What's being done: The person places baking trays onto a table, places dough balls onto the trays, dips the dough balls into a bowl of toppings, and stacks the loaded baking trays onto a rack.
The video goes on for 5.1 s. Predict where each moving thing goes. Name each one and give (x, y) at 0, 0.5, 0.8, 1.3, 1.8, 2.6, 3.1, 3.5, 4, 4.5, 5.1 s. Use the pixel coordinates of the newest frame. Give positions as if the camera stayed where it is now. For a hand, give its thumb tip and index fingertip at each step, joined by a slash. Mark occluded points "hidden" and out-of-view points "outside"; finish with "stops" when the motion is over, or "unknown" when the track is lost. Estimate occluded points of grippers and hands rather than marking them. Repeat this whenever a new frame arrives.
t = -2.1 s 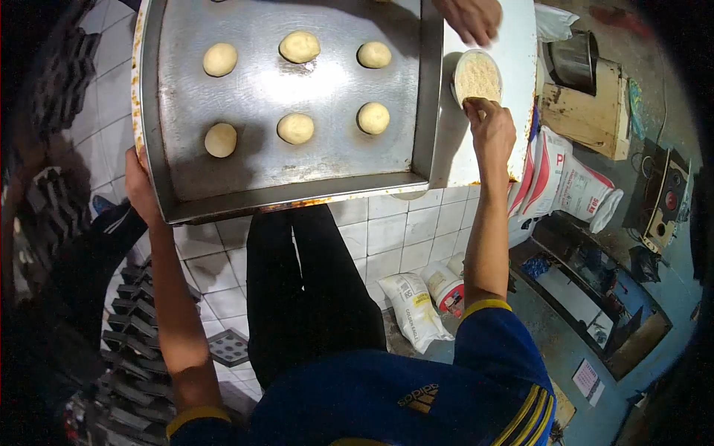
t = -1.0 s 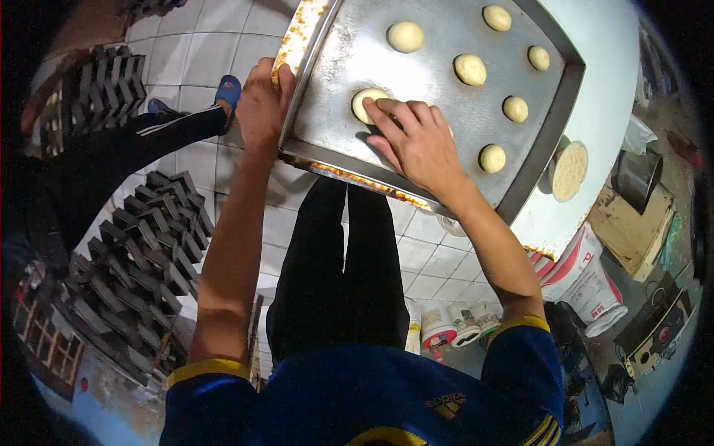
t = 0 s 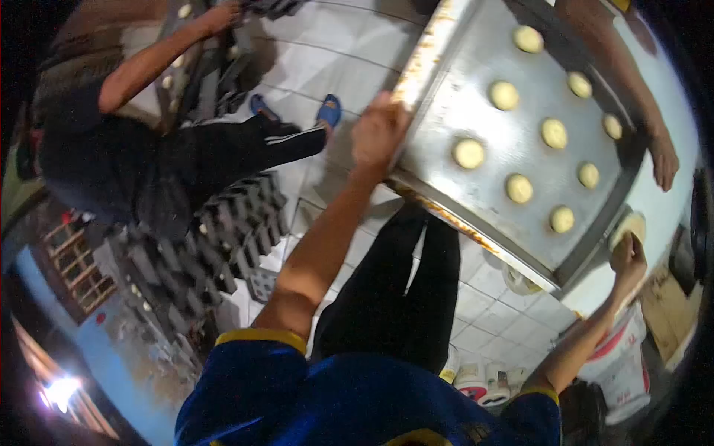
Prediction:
metal baking tray with nine dough balls: (541, 136) (541, 136) (541, 136) (541, 136) (541, 136) (547, 136) (525, 147) (320, 88) (254, 51) (275, 57) (296, 64)
left hand: (399, 109)/(387, 105) (401, 103)/(392, 105) (402, 103)/(392, 103) (400, 104)/(391, 103) (400, 103)/(390, 103) (420, 132)/(402, 113) (387, 183)/(381, 183) (244, 196)/(252, 203) (233, 104)/(237, 112) (261, 103)/(262, 108) (281, 232)/(283, 231)
right hand: (629, 233)/(630, 235) (547, 151)/(543, 147) (508, 97)/(511, 93) (521, 111)/(529, 83) (592, 228)/(604, 208) (573, 255)/(572, 259) (590, 251)/(586, 263) (491, 113)/(504, 127) (304, 34)/(321, 35) (321, 47)/(330, 46) (277, 99)/(283, 100)

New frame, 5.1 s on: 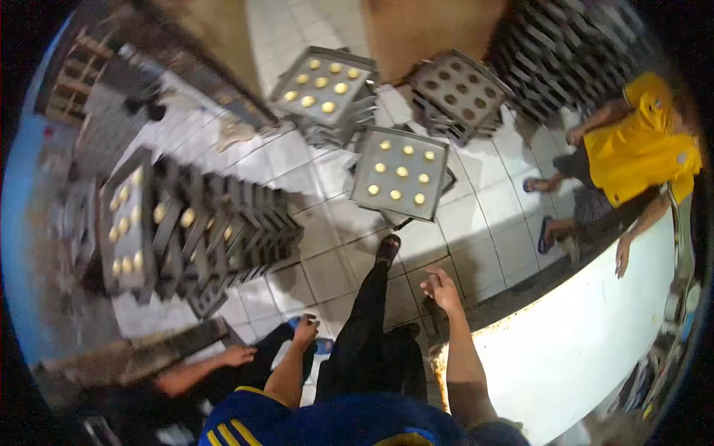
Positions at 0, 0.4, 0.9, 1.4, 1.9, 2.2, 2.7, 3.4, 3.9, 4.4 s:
stained metal baking tray with nine dough balls: (126, 223) (126, 223) (124, 244) (355, 278) (515, 371) (518, 364) (527, 363) stops
left hand: (319, 322)/(316, 318) (166, 318)/(171, 315) (149, 287)/(155, 277) (283, 388)/(279, 378) (444, 413)/(451, 397) (451, 405)/(456, 396) (465, 390)/(463, 379) (468, 362)/(466, 349) stops
right hand: (431, 279)/(428, 276) (458, 367)/(451, 367) (445, 399)/(441, 394) (499, 445)/(498, 440) (520, 444)/(521, 442) (523, 443)/(524, 441) (519, 433)/(518, 429) (482, 409)/(492, 398) (515, 441)/(517, 440) (516, 441)/(515, 440)

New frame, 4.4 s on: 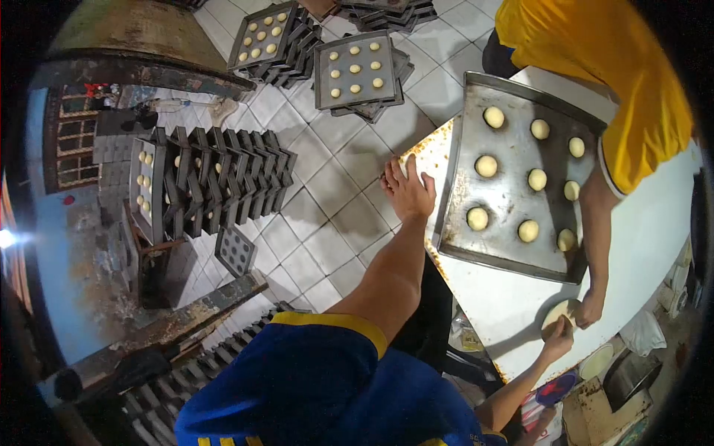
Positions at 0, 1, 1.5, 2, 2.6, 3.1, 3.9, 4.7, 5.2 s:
right hand: (563, 317)/(563, 317) (491, 163)/(494, 161) (498, 195)/(510, 178) (556, 318)/(559, 321) (572, 317)/(572, 317) (570, 241)/(573, 240) (557, 320)/(561, 320) (541, 247)/(542, 247) (524, 246)/(541, 240)

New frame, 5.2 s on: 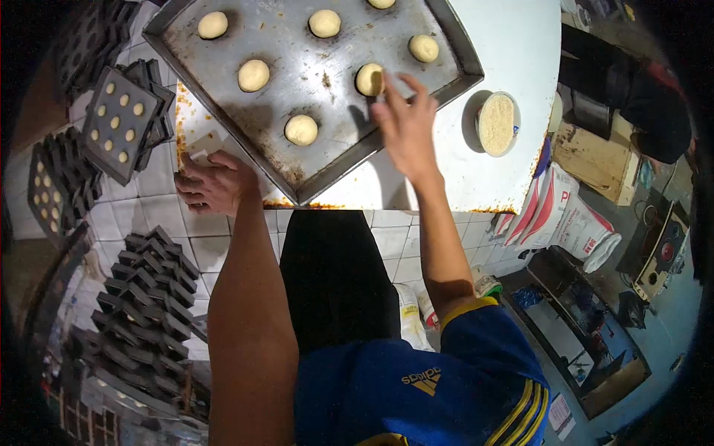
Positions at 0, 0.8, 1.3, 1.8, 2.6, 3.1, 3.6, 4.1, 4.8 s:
right hand: (379, 106)/(393, 80) (503, 119)/(503, 119) (333, 20)/(334, 12) (323, 39)/(331, 9) (500, 137)/(504, 133) (503, 129)/(505, 129) (511, 116)/(509, 113) (193, 19)/(191, 13) (198, 50)/(186, 19)

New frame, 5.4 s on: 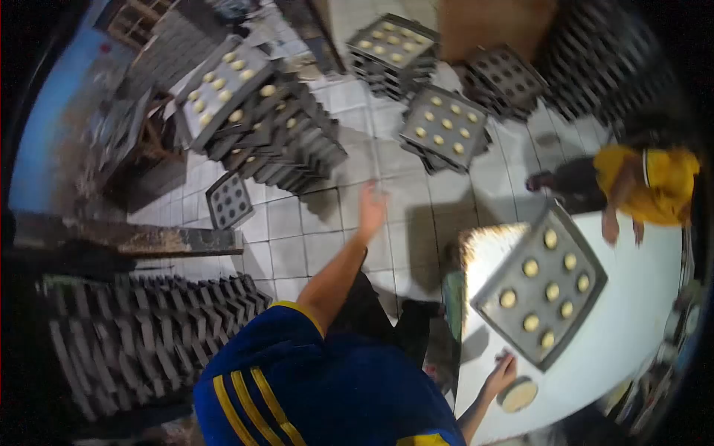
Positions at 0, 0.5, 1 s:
left hand: (379, 193)/(374, 181) (179, 138)/(188, 142) (189, 146)/(185, 150)
right hand: (511, 353)/(503, 351) (400, 319)/(396, 325) (409, 336)/(407, 335)

